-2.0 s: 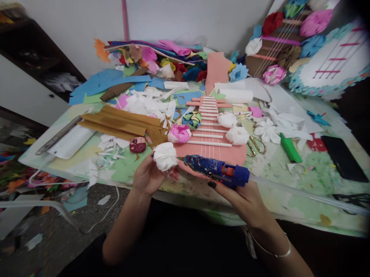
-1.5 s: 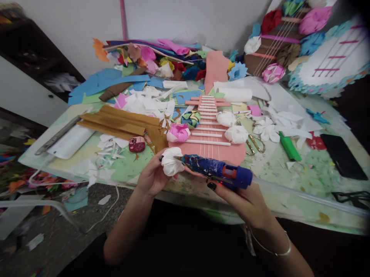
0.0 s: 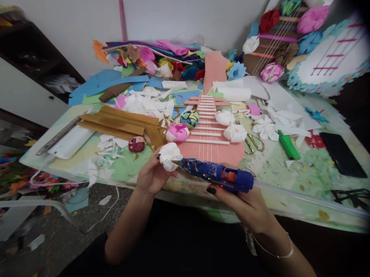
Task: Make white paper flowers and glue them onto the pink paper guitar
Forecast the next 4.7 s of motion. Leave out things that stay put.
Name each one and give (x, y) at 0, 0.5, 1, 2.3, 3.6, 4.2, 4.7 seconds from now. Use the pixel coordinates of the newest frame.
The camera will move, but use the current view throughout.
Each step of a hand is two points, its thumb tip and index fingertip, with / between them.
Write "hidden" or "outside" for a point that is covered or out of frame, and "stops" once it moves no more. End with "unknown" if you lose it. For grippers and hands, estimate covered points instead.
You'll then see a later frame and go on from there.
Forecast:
white paper flower: (170, 157) (171, 157) (168, 155) (168, 161) (179, 151) stops
blue hot glue gun: (219, 173) (219, 174) (220, 174) (223, 170) (250, 160) (245, 160) (241, 159)
left hand: (162, 154)/(168, 142) (163, 154)/(169, 141) (160, 150)/(167, 138) (161, 156)/(170, 144) (180, 152)/(177, 143) (180, 152)/(178, 147) (182, 153)/(180, 149)
right hand: (212, 188)/(211, 188) (210, 190)/(210, 189) (212, 190)/(213, 190) (215, 185)/(217, 188) (242, 171)/(233, 171) (238, 171)/(230, 169) (234, 169)/(227, 172)

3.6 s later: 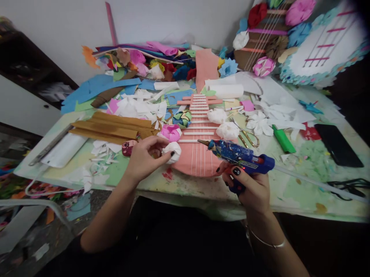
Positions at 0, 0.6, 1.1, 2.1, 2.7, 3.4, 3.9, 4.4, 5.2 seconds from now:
blue hot glue gun: (240, 157) (237, 157) (233, 156) stops
left hand: (172, 153)/(170, 144) (173, 154)/(171, 148) (175, 154)/(173, 150) (176, 163)/(170, 150) (179, 164)/(173, 151) (164, 168)/(168, 167) (113, 168)/(117, 167) (139, 154)/(138, 141) (153, 151)/(159, 151)

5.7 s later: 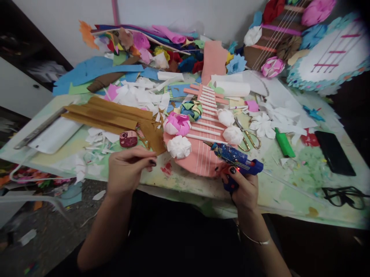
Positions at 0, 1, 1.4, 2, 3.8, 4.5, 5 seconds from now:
left hand: (153, 158)/(150, 154) (166, 161)/(167, 161) (167, 160)/(164, 163) (170, 160)/(169, 159) (158, 163)/(157, 146) (186, 162)/(191, 142) (185, 166)/(188, 144)
right hand: (230, 168)/(227, 166) (227, 170)/(222, 168) (226, 171)/(222, 169) (226, 171)/(221, 170) (227, 171)/(219, 171) (231, 170)/(225, 170) (231, 170)/(224, 169)

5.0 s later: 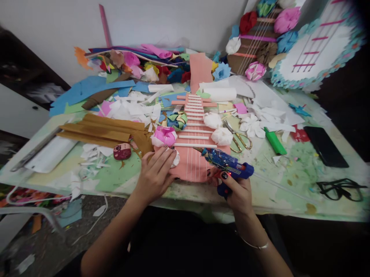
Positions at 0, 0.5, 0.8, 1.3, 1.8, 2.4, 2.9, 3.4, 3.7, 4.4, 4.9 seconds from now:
white paper flower: (172, 157) (167, 157) (167, 157) (167, 157) (167, 157) (204, 170) stops
blue hot glue gun: (227, 163) (227, 162) (226, 160) (240, 175) (237, 174) (271, 145) (260, 128) (228, 119) (230, 128) (218, 144) (215, 145)
pink paper guitar: (194, 137) (194, 137) (194, 137) (194, 137) (193, 137) (202, 131) (202, 138) (199, 135) stops
right hand: (221, 174)/(214, 173) (222, 173)/(215, 173) (222, 171)/(215, 171) (226, 183)/(226, 179) (227, 183)/(221, 184) (254, 153)/(255, 152) (242, 140)/(244, 140) (227, 132)/(221, 134) (227, 137)/(223, 136) (218, 153)/(219, 152) (214, 154)/(218, 155)

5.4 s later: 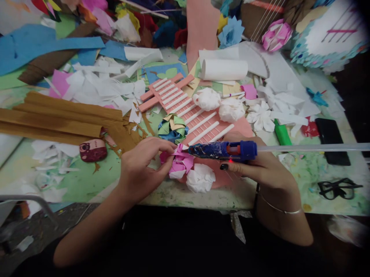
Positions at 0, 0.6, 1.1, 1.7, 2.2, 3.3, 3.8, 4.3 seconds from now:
blue hot glue gun: (224, 151) (236, 148) (237, 149) (241, 149) (241, 150) (241, 149) (243, 148) (256, 147)
left hand: (172, 155)/(175, 156) (177, 154)/(176, 159) (176, 155)/(178, 160) (176, 153)/(177, 161) (176, 153)/(175, 161) (176, 156)/(180, 159) (128, 166)/(125, 167) (103, 164)/(106, 156)
right hand: (223, 165)/(230, 167) (233, 165)/(232, 161) (235, 166)/(236, 164) (237, 168)/(237, 165) (238, 168)/(239, 167) (237, 167)/(239, 167) (239, 167)/(241, 169) (250, 167)/(247, 161)

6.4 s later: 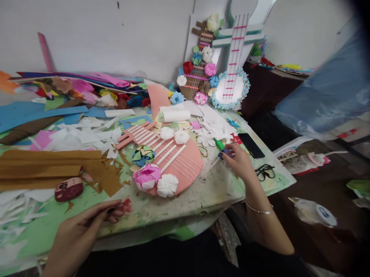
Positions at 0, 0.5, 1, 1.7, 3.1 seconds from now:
white paper flower: (168, 185) (166, 190) (152, 126) (146, 142) (143, 142)
pink paper guitar: (166, 154) (161, 152) (176, 92) (169, 109) (169, 108)
right hand: (218, 156)/(221, 148) (191, 158)/(191, 149) (191, 125)/(198, 118) (182, 135)/(188, 128) (179, 138)/(185, 130)

